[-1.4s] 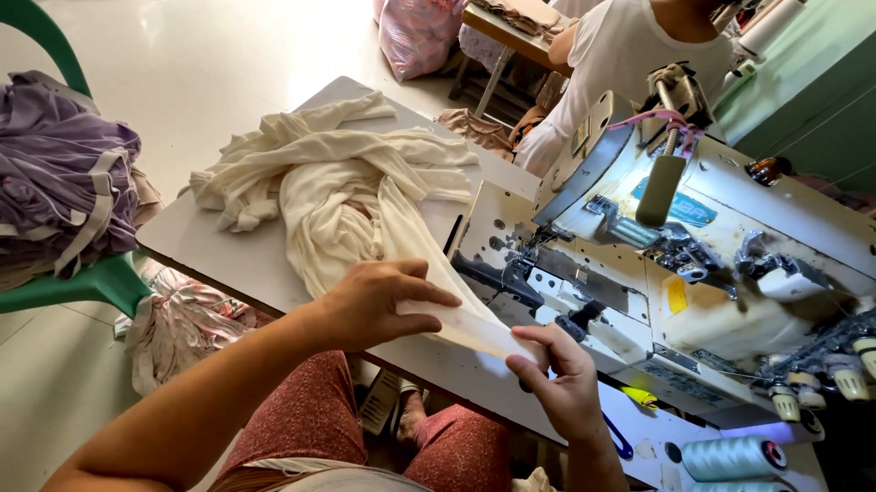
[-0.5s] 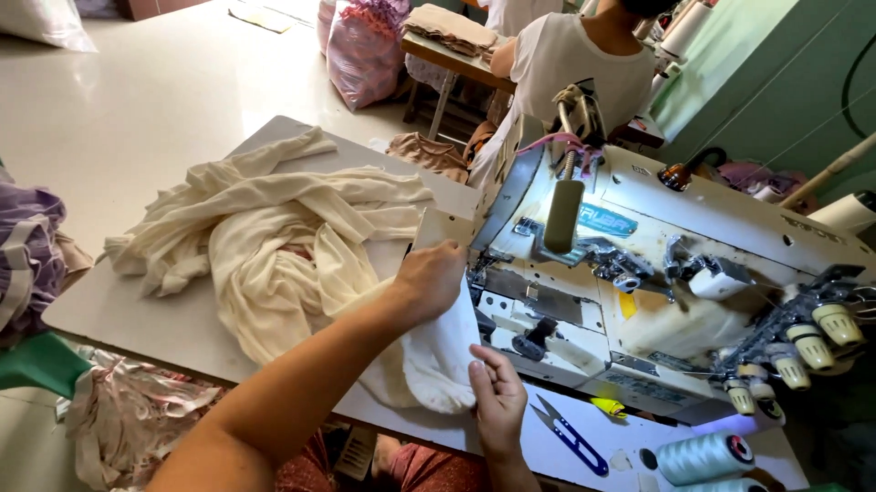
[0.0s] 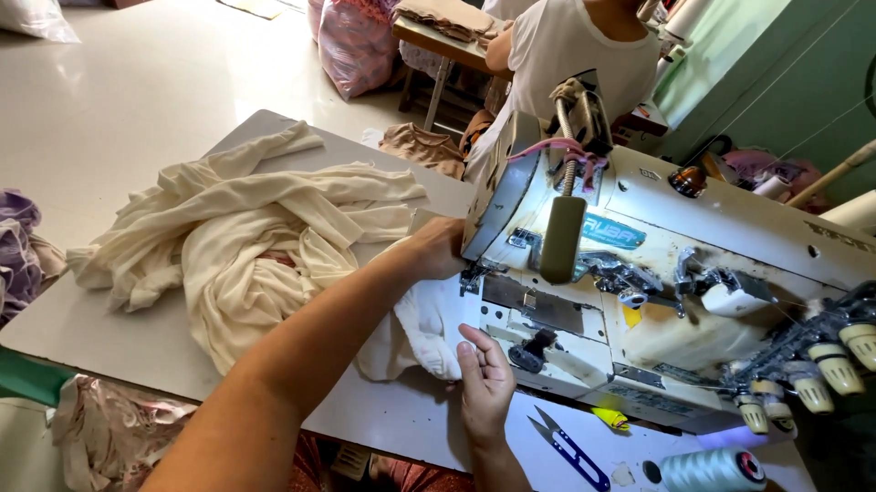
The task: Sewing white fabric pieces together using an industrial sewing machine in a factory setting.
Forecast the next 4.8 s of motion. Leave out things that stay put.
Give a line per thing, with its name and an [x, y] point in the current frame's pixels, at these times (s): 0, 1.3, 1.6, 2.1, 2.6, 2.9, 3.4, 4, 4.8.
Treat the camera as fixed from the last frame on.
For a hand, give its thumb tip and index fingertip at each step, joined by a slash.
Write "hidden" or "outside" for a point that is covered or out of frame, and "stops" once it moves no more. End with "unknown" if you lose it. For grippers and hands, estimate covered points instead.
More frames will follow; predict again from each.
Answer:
cream white fabric garment: [304, 284] [295, 292] [298, 296] [255, 312] [266, 313] [283, 310] [290, 282] [267, 285] [291, 300]
left hand: [469, 258]/[475, 254] [471, 258]/[466, 253] [366, 379]/[368, 355] [247, 367]/[271, 386] [368, 410]/[347, 413] [425, 435]/[455, 377] [436, 357]/[459, 325] [372, 289]/[372, 308] [442, 315]/[437, 316]
right hand: [464, 347]/[462, 327] [465, 353]/[464, 334] [474, 360]/[480, 323] [374, 360]/[369, 338] [387, 416]/[399, 401] [438, 429]/[451, 422] [455, 357]/[459, 343] [452, 350]/[455, 321] [430, 418]/[443, 404]

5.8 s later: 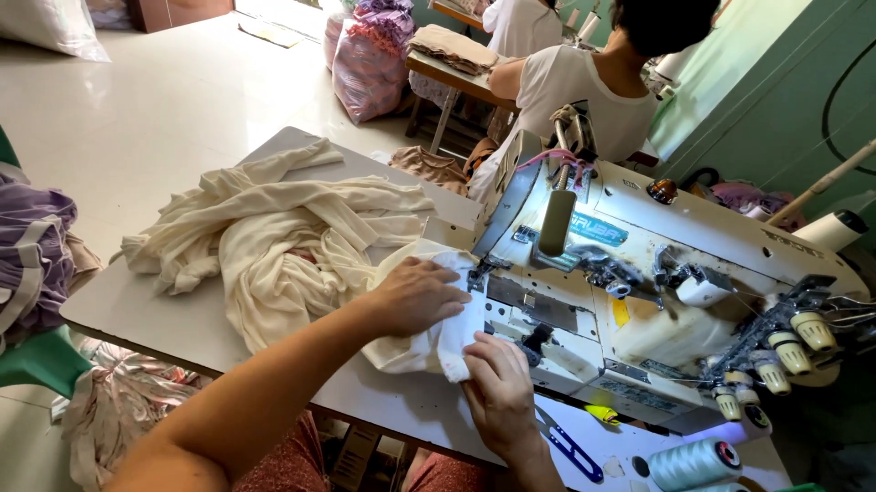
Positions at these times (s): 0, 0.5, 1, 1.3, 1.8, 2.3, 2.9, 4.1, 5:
left hand: [466, 303]/[473, 300] [468, 254]/[470, 242] [477, 260]/[478, 245] [466, 249]/[475, 229] [474, 232]/[475, 223] [335, 273]/[354, 269] [401, 402]/[420, 397] [384, 286]/[402, 274] [386, 266]/[405, 257]
right hand: [457, 369]/[463, 362] [454, 356]/[460, 350] [455, 360]/[460, 352] [458, 353]/[461, 347] [468, 331]/[465, 315] [443, 330]/[447, 305] [390, 400]/[401, 387] [421, 439]/[446, 442] [452, 384]/[457, 381]

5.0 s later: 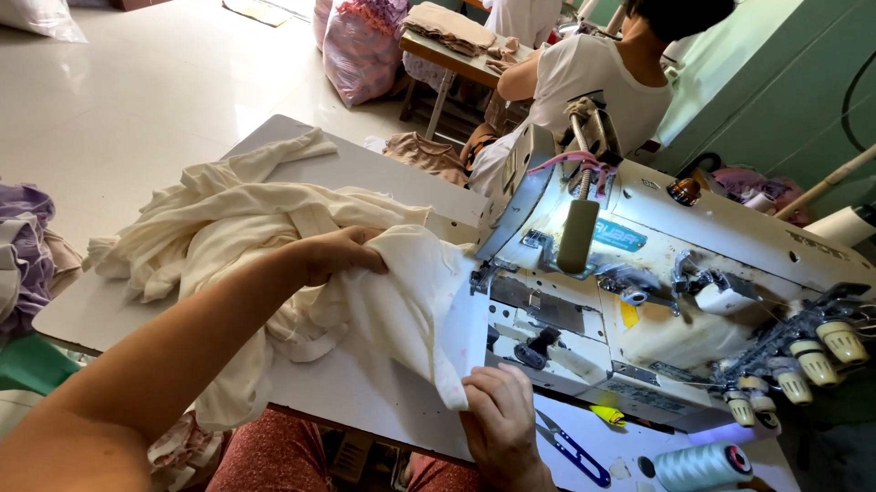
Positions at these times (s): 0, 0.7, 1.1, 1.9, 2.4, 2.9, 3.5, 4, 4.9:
cream white fabric garment: [322, 290] [299, 254] [290, 251] [289, 300] stops
blue thread snips: [572, 450] [572, 450] [572, 450] [563, 427] [551, 445] [420, 428] [418, 426] [444, 425] [445, 412]
left hand: [385, 270]/[404, 258] [399, 229]/[438, 204] [422, 258]/[414, 256] [371, 350]/[386, 351] [383, 356]/[382, 352] [381, 366]/[369, 383] [387, 367]/[369, 392] [407, 381]/[394, 335] [396, 369]/[385, 368]
right hand: [457, 397]/[462, 393] [468, 320]/[471, 308] [471, 340]/[482, 314] [571, 429]/[571, 426] [561, 432]/[552, 421] [406, 427]/[420, 393] [403, 421]/[417, 388] [428, 424]/[441, 391] [424, 405]/[434, 375]

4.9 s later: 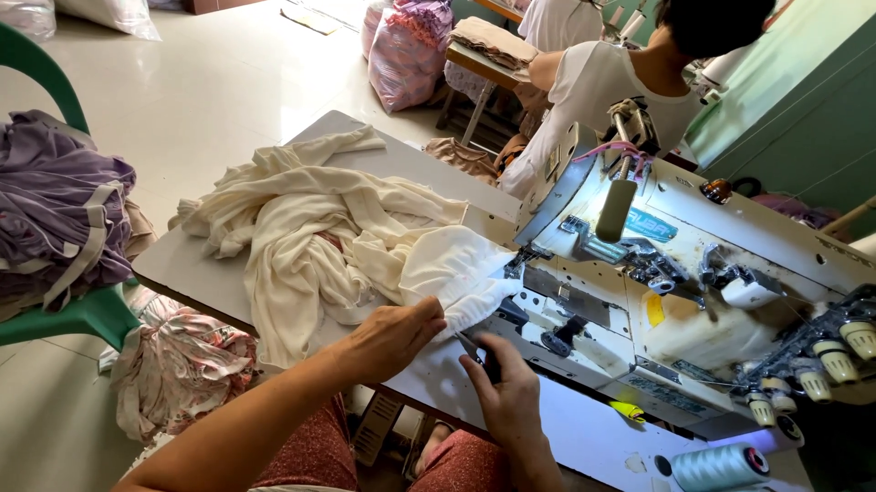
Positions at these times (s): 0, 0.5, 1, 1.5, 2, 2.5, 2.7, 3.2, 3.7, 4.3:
cream white fabric garment: [353, 260] [351, 261] [355, 258] [362, 255] [360, 254] [361, 254] [361, 255] [367, 250] [382, 265] [370, 270]
blue thread snips: [486, 359] [491, 335] [518, 329] [564, 325] [524, 323] [519, 318] [519, 319] [571, 408] [596, 424] [596, 424]
left hand: [442, 325]/[431, 325] [421, 314]/[425, 314] [454, 283]/[464, 278] [502, 303]/[513, 273] [495, 299]/[504, 264] [491, 302]/[506, 268] [491, 302]/[506, 268] [447, 303]/[416, 285] [472, 421]/[451, 366] [511, 288]/[499, 292]
right hand: [463, 361]/[473, 337] [470, 322]/[469, 328] [499, 315]/[492, 313] [541, 315]/[534, 321] [506, 324]/[520, 305] [504, 317]/[515, 302] [505, 317]/[514, 304] [555, 413]/[567, 390] [460, 355]/[462, 326] [489, 388]/[497, 390]

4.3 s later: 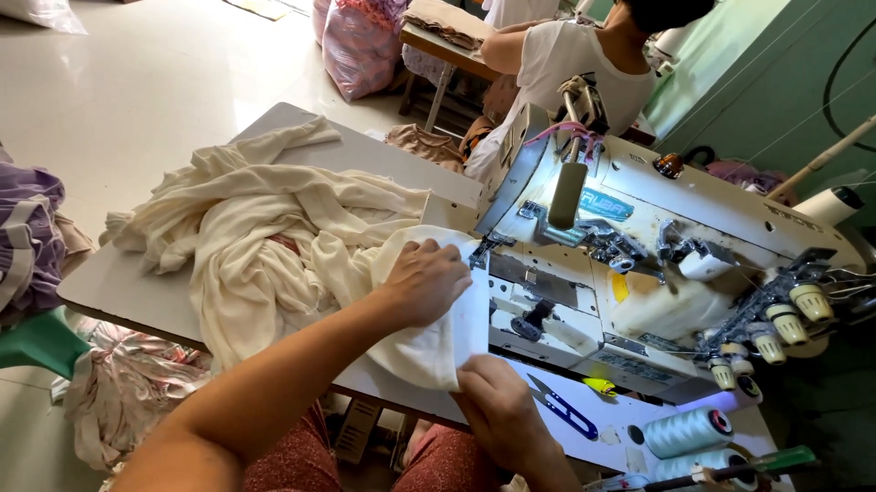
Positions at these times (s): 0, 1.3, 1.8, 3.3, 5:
cream white fabric garment: [320, 273] [316, 267] [322, 274] [321, 265] [306, 256]
left hand: [472, 278]/[461, 282] [448, 237]/[480, 234] [462, 311]/[454, 310] [470, 287]/[465, 258] [458, 323]/[464, 288]
right hand: [452, 386]/[461, 386] [440, 358]/[447, 368] [455, 420]/[462, 434] [456, 365]/[455, 362] unknown

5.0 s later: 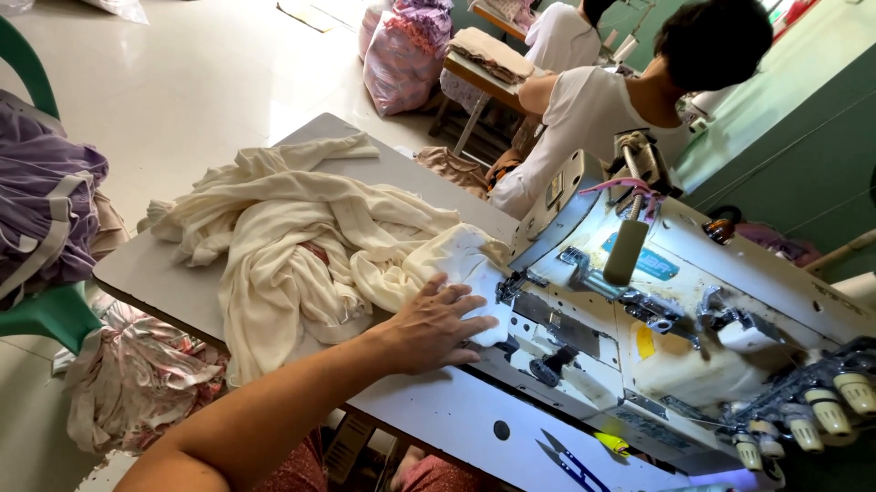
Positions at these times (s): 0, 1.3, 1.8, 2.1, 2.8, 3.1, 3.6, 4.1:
blue thread snips: [575, 465] [575, 465] [575, 465] [575, 465] [575, 465] [575, 465] [568, 463] [537, 397]
left hand: [481, 359]/[490, 324] [533, 270]/[554, 250] [554, 273]/[552, 258] [541, 313]/[536, 317] [479, 266]/[491, 265] [500, 233]/[498, 236] [466, 336]/[484, 287] [463, 273]/[454, 285]

